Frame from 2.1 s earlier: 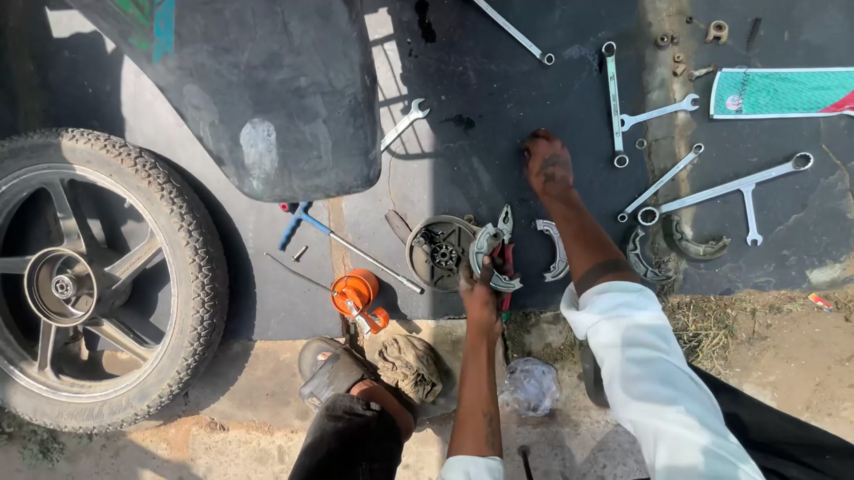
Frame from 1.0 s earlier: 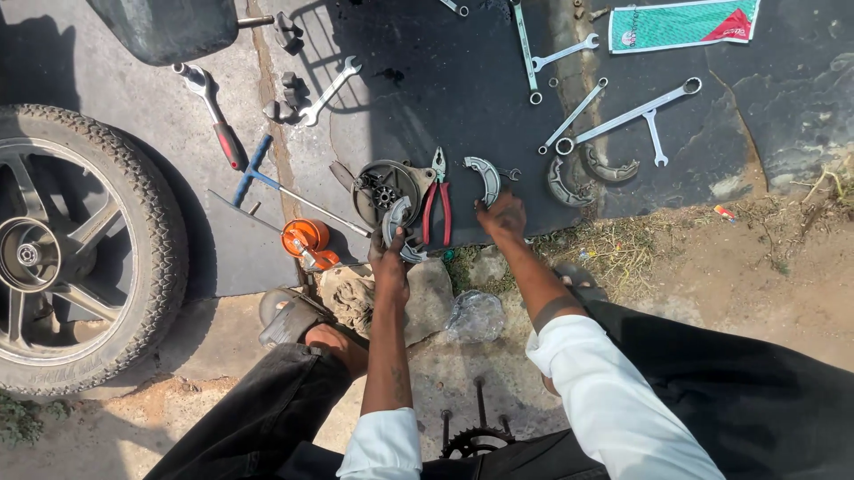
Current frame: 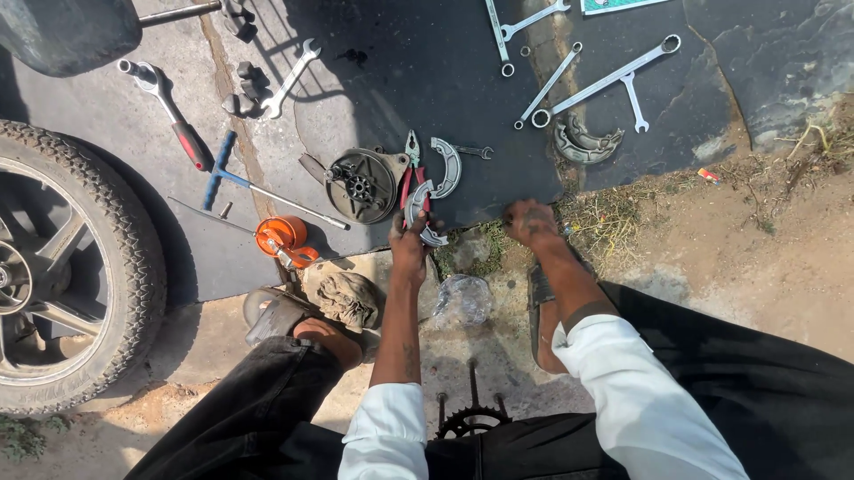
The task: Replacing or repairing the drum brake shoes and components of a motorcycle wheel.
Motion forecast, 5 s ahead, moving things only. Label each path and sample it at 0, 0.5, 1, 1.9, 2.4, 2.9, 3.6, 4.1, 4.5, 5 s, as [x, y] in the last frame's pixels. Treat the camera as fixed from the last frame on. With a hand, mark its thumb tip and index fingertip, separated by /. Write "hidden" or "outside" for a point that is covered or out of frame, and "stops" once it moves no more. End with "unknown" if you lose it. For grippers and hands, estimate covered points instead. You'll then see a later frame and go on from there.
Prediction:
silver brake shoe: [415, 211] [416, 205] [308, 248] [390, 291] [377, 291] [348, 292] [344, 299] [358, 281] [362, 283] [366, 266]
silver brake shoe: [450, 167] [450, 167] [450, 167] [450, 167] [450, 167] [450, 167] [450, 167] [450, 167] [458, 155] [433, 171]
left hand: [422, 213]/[419, 208] [404, 183]/[411, 177] [289, 230]/[290, 205] [370, 265]/[396, 260] [378, 271]/[368, 252] [343, 259]/[351, 240] [335, 262]/[350, 241] [352, 252]/[346, 240] [364, 271]/[367, 267] [373, 260]/[357, 243]
right hand: [505, 227]/[516, 217] [488, 197]/[498, 190] [390, 242]/[388, 204] [396, 264]/[396, 251] [395, 273]/[394, 254] [407, 284]/[394, 268] [400, 299]/[390, 289] [405, 283]/[396, 273] [452, 168]/[481, 137] [442, 180]/[455, 166]

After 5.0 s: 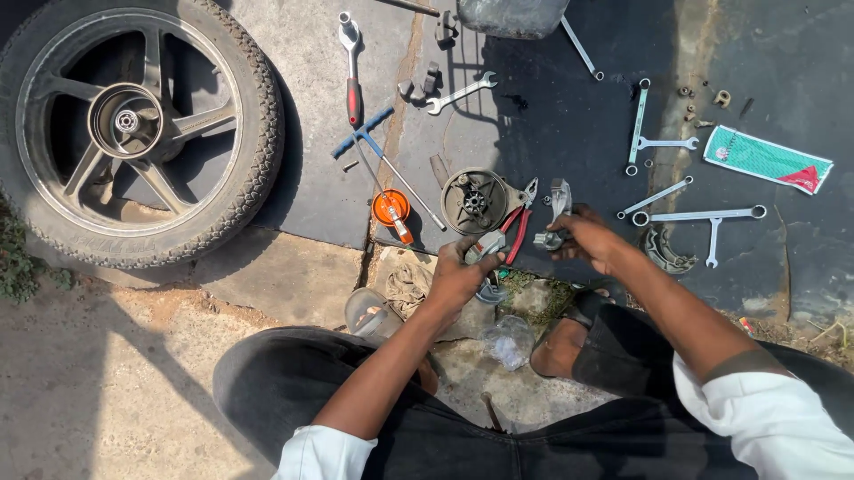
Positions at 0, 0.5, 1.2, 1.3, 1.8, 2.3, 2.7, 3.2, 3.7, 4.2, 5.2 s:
silver brake shoe: [487, 260] [499, 279] [495, 278] [495, 278] [483, 290] [483, 304] [484, 299] [507, 289] [555, 313] [501, 319] [370, 223]
silver brake shoe: [558, 213] [534, 279] [522, 292] [522, 293] [543, 290] [550, 298] [549, 296] [529, 241] [535, 247] [561, 323] [434, 199]
left hand: [503, 257]/[482, 240] [519, 278]/[516, 267] [517, 280]/[513, 267] [516, 278]/[512, 266] [520, 271]/[510, 261] [523, 272]/[516, 264] [518, 267]/[511, 262] [485, 262]/[483, 250] [524, 302]/[524, 300] [528, 280]/[530, 288] [376, 190]/[376, 192]
right hand: [554, 224]/[559, 220] [515, 276]/[515, 259] [515, 293]/[507, 265] [513, 294]/[508, 267] [527, 293]/[533, 273] [539, 298]/[535, 273] [535, 287]/[533, 266] [541, 270]/[533, 272] [569, 250]/[555, 246] [545, 270]/[526, 280] [557, 312]/[553, 303]

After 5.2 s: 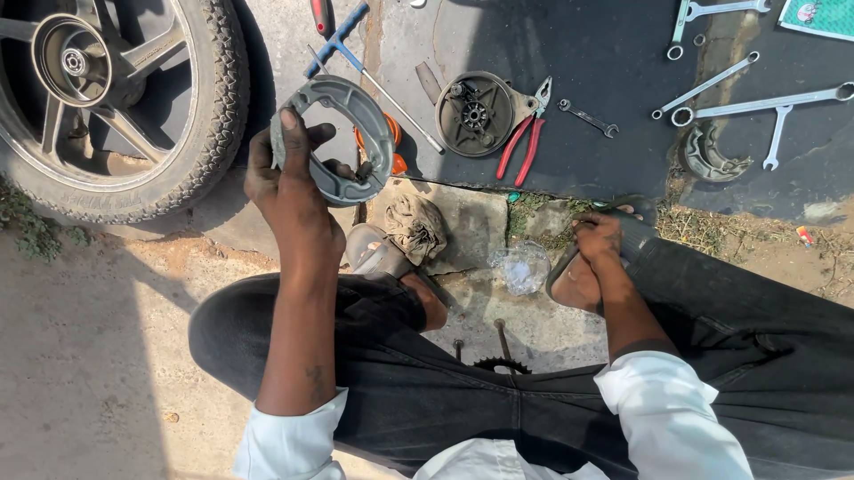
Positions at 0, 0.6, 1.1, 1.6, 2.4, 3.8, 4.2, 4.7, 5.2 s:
silver brake shoe: [300, 160] [361, 177] [395, 181] [335, 172] [220, 239] [381, 273] [420, 261] [424, 259] [416, 259]
silver brake shoe: [367, 120] [426, 140] [443, 178] [396, 136] [288, 194] [415, 265] [433, 253] [439, 251] [428, 247]
dirty beige rag: [412, 223] [412, 223] [412, 223] [412, 223] [412, 223] [421, 340] [442, 331] [426, 320] [426, 320]
clear plastic bag: [520, 268] [520, 268] [520, 268] [519, 249] [135, 365] stops
left hand: [291, 117]/[306, 118] [346, 132]/[357, 133] [410, 160]/[405, 160] [337, 137]/[341, 138] [206, 215]/[220, 199] [399, 260]/[391, 257] [440, 258]/[420, 254] [441, 257]/[422, 253] [434, 256]/[414, 251]
right hand: [578, 226]/[574, 216] [566, 217]/[566, 211] [513, 261]/[515, 218] [536, 209]/[539, 200] [413, 250]/[396, 250] [442, 307]/[432, 304] [448, 292]/[440, 285] [467, 230]/[468, 222] [507, 125]/[503, 123]

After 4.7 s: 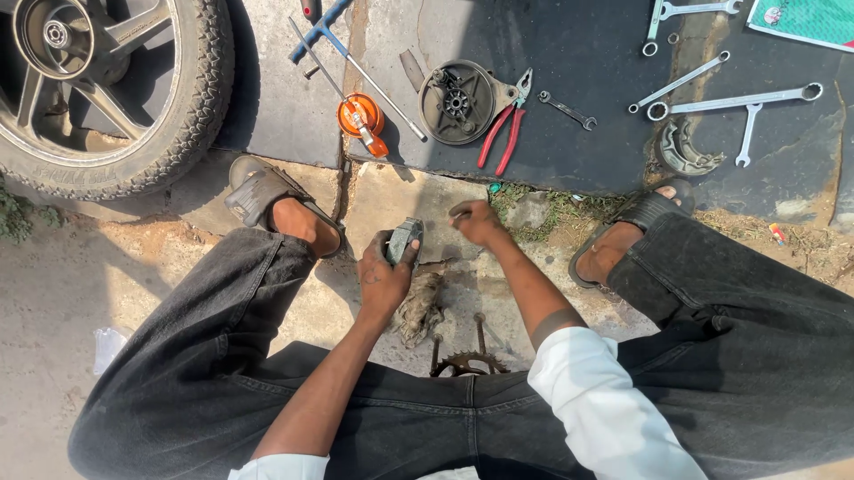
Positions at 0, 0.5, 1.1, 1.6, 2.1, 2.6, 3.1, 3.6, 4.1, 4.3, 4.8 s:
silver brake shoe: [399, 243] [391, 242] [401, 245] [407, 240] [410, 240] [407, 238] [395, 230] [417, 241] [433, 247] stops
silver brake shoe: [415, 235] [403, 231] [411, 234] [419, 229] [423, 229] [437, 227] [452, 205] [471, 190] [476, 194] stops
round brake backing plate: [458, 103] [458, 103] [440, 102] [530, 36] [485, 42] [415, 53] stops
red-handled pliers: [510, 120] [510, 120] [510, 120] [510, 120] [510, 120] [493, 126] [460, 108] stops
left hand: [416, 240]/[398, 237] [408, 239]/[390, 235] [419, 245]/[399, 239] [425, 242]/[405, 233] [429, 242]/[409, 235] [419, 226]/[414, 223] [388, 191]/[403, 197] [409, 196]/[423, 193] [428, 202]/[448, 199] [436, 206]/[453, 205] [433, 208]/[449, 204]
right hand: [449, 222]/[451, 214] [492, 120]/[489, 118] [469, 115]/[475, 126] [573, 56]/[564, 74] [515, 65]/[512, 84] [481, 114]/[490, 93] [455, 5]/[448, 1] [450, 228]/[443, 200] [454, 232]/[455, 219] stops

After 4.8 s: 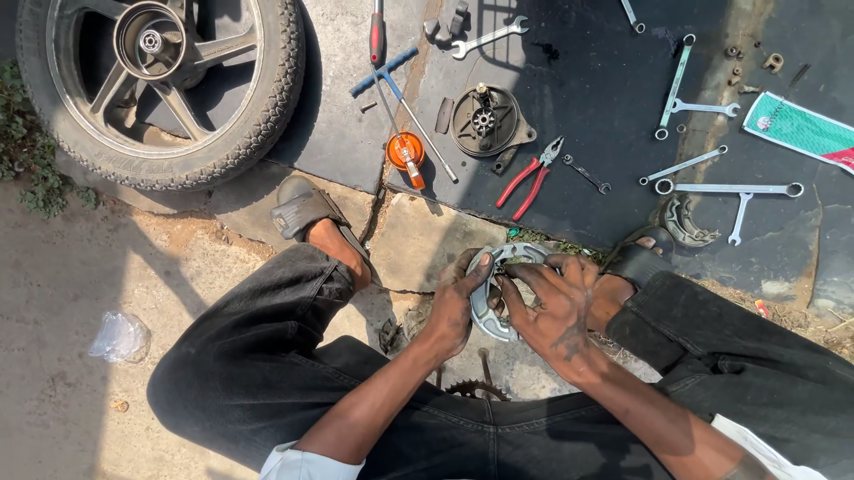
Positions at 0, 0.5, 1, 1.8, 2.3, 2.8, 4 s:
silver brake shoe: [531, 255] [526, 263] [526, 267] [548, 305] [552, 305] [550, 297] [558, 309]
left hand: [488, 256]/[497, 254] [510, 284]/[496, 259] [504, 289]/[498, 268] [508, 283]/[503, 270] [507, 282]/[478, 261] [507, 284]/[507, 273] [515, 288]/[513, 274]
right hand: [503, 282]/[510, 270] [514, 290]/[516, 270] [510, 287]/[516, 278] [513, 290]/[508, 258] [517, 290]/[514, 265] [548, 281]/[534, 255] [551, 284]/[534, 259]

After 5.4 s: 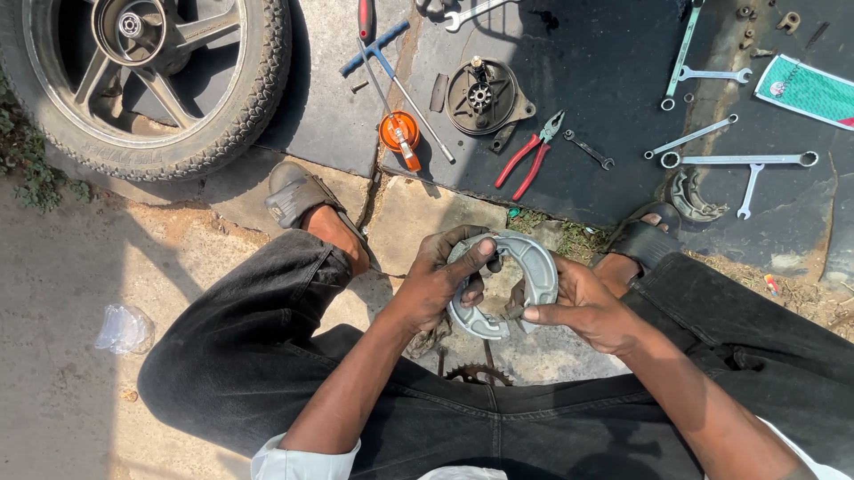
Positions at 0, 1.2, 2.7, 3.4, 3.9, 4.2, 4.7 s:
silver brake shoe: [460, 293] [470, 271] [479, 290] [472, 286] [469, 284] [472, 287] [491, 345]
silver brake shoe: [542, 273] [544, 238] [535, 253] [534, 249] [530, 261] [527, 265] [564, 316]
left hand: [491, 244]/[499, 245] [491, 219]/[503, 212] [516, 276]/[503, 237] [504, 253]/[496, 225] [496, 258]/[491, 230] [504, 264]/[498, 235] [548, 319]/[543, 282]
right hand: [528, 315]/[516, 269] [524, 270]/[513, 251] [522, 290]/[502, 268] [523, 283]/[508, 260] [511, 295]/[496, 272] [504, 300]/[489, 274] [558, 331]/[544, 285]

